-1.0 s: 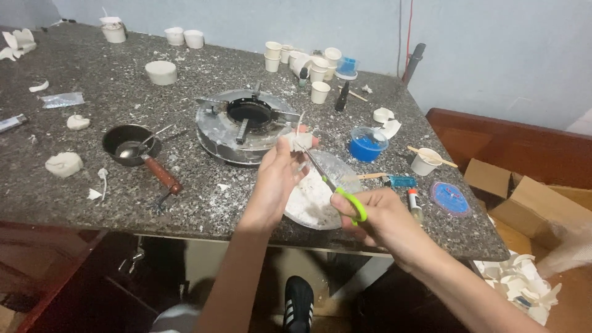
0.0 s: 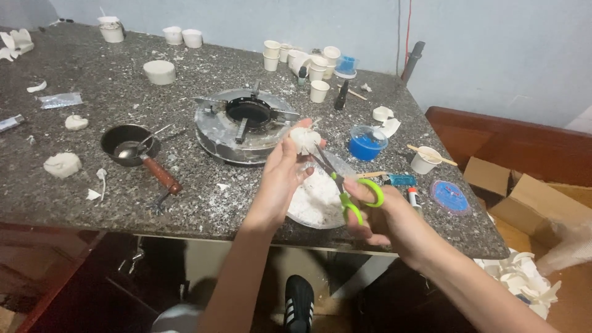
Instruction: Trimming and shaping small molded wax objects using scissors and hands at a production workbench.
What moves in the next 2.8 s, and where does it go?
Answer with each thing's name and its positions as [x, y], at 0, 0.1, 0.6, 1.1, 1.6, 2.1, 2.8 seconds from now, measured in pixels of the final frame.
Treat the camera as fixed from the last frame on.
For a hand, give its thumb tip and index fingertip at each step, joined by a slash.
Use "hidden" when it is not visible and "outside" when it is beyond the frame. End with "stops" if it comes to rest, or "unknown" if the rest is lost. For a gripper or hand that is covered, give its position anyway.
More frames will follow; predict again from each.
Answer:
right hand: [343, 177]/[340, 224] [347, 178]/[341, 225] [347, 179]/[346, 227] [345, 190]/[348, 231] [349, 205]/[366, 248] [352, 193]/[357, 230] [349, 200]/[366, 242]

